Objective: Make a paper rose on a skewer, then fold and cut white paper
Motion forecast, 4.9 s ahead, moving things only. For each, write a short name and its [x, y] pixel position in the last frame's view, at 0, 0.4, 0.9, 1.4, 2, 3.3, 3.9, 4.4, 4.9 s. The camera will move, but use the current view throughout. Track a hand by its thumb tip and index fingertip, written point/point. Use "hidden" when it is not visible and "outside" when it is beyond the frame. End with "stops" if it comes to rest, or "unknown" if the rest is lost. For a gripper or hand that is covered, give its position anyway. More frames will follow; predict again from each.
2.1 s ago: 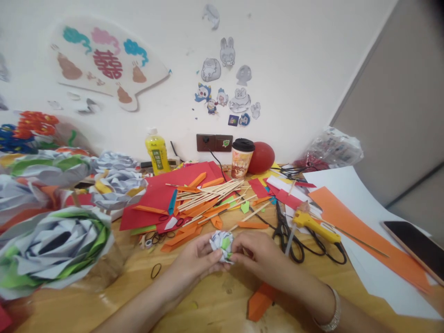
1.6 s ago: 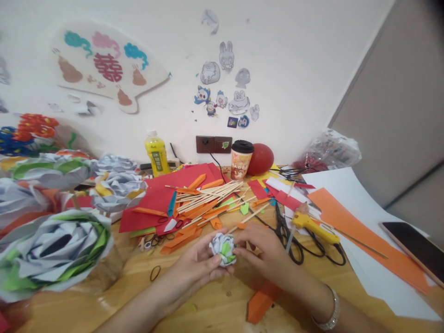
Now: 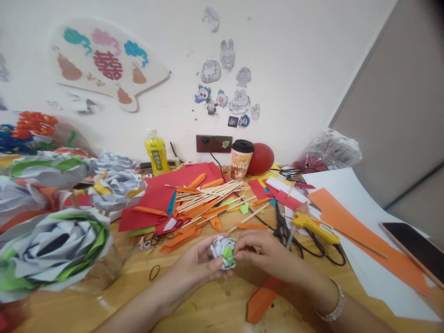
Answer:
left hand: [226, 261]/[230, 237] [225, 260]/[230, 237] [225, 260]/[231, 238] [225, 256]/[230, 241] [219, 251]/[224, 234] [219, 245]/[228, 239] stops
right hand: [234, 256]/[232, 260] [232, 254]/[231, 260] [232, 256]/[234, 261] [236, 263]/[237, 265] [246, 252]/[233, 243] [235, 254]/[233, 252] [238, 256]/[235, 255] [238, 260]/[237, 259] [235, 257]/[237, 258]

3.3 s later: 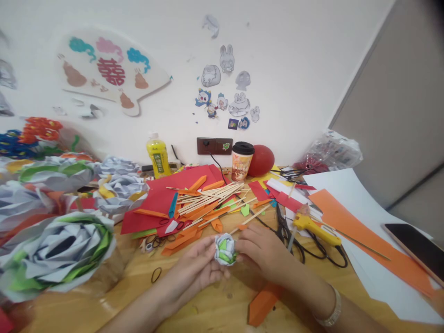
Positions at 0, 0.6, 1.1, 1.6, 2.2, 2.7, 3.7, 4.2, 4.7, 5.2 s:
small white and green paper rose: [225, 250] [226, 251] [226, 253] [225, 251] [221, 255] [223, 259] [224, 249] stops
left hand: [220, 247]/[229, 241] [220, 247]/[230, 244] [221, 248]/[230, 244] [220, 246]/[230, 242] [216, 240]/[230, 245] [219, 242]/[232, 258] [226, 253]/[229, 255] [225, 251]/[228, 251] [226, 252]/[228, 257] [226, 252]/[229, 256]
right hand: [236, 256]/[234, 254] [239, 258]/[236, 257] [239, 262]/[238, 261] [236, 259]/[238, 260] [237, 257]/[230, 255] [239, 262]/[235, 264] [235, 253]/[230, 258] [232, 253]/[232, 257] [231, 255]/[233, 258] [232, 253]/[236, 257]

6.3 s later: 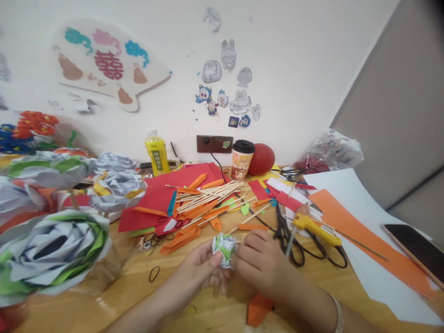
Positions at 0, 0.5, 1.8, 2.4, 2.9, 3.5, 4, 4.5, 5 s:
small white and green paper rose: [224, 251] [224, 250] [225, 259] [228, 262] [228, 265] [228, 264] stops
left hand: [226, 252]/[228, 258] [223, 250]/[228, 257] [219, 251]/[233, 249] [220, 252]/[235, 258] [221, 255]/[239, 258] [221, 254]/[237, 259] [220, 252]/[235, 261] [220, 252]/[235, 252] [220, 251]/[235, 250]
right hand: [235, 262]/[235, 267] [240, 269]/[231, 263] [236, 266]/[240, 264] [240, 260]/[239, 260] [241, 265]/[240, 266] [241, 269]/[237, 267] [237, 271]/[237, 271] [234, 268]/[238, 267] [237, 267]/[238, 269]

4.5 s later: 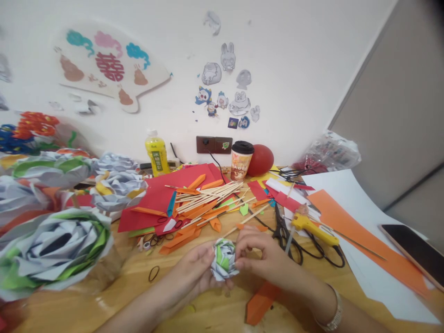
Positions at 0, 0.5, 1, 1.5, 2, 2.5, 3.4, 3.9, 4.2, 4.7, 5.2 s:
left hand: [219, 251]/[234, 251] [219, 250]/[234, 249] [214, 246]/[229, 254] [226, 271]/[232, 247] [225, 266]/[234, 246] [226, 265]/[229, 255] [228, 266]/[230, 254] [227, 269]/[232, 249] [217, 251]/[230, 236] [220, 250]/[228, 236] [222, 248]/[235, 250]
right hand: [232, 267]/[236, 266] [236, 265]/[236, 268] [242, 257]/[234, 258] [236, 256]/[235, 256] [233, 261]/[231, 264] [231, 257]/[232, 257] [232, 258]/[234, 260] [231, 268]/[238, 261] [241, 247]/[241, 250] [232, 257]/[237, 254] [231, 265]/[231, 266]

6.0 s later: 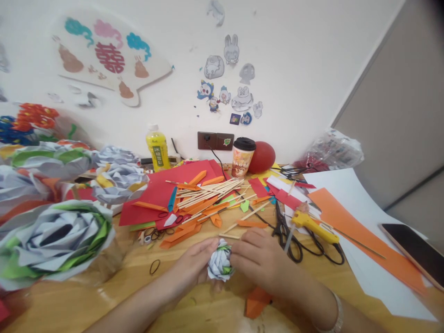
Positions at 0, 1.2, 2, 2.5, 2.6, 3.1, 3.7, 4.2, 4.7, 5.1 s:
small white and green paper rose: [221, 262] [223, 263] [224, 271] [225, 272] [225, 272] [226, 275] [227, 251] stops
left hand: [223, 243]/[232, 251] [227, 245]/[235, 254] [228, 250]/[233, 264] [227, 251]/[234, 265] [227, 252]/[235, 266] [230, 255]/[237, 269] [222, 253]/[226, 232] [228, 266]/[228, 232] [228, 267]/[226, 234] [228, 263]/[225, 234]
right hand: [233, 261]/[229, 265] [232, 267]/[235, 269] [233, 270]/[235, 271] [232, 270]/[235, 268] [232, 267]/[235, 266] [234, 272]/[238, 274] [251, 237]/[248, 244] [237, 249]/[239, 254] [236, 249]/[238, 251] [237, 249]/[236, 254]

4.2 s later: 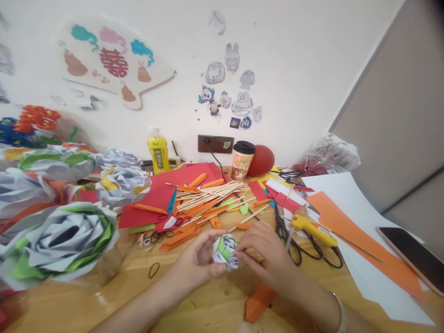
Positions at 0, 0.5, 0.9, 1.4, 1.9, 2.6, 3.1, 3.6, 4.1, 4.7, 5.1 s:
left hand: [228, 268]/[228, 235] [228, 270]/[226, 237] [228, 266]/[225, 237] [229, 271]/[229, 240] [229, 269]/[228, 241] [231, 267]/[224, 241] [230, 267]/[223, 241] [224, 258]/[229, 230] [223, 257]/[229, 235] [218, 245]/[227, 233] [220, 267]/[225, 228]
right hand: [237, 252]/[239, 257] [236, 252]/[239, 254] [237, 252]/[236, 257] [235, 254]/[235, 261] [233, 256]/[235, 259] [236, 251]/[236, 261] [230, 255]/[235, 254] [238, 256]/[237, 258] [240, 255]/[237, 258] [236, 263]/[235, 265] [237, 258]/[234, 243]

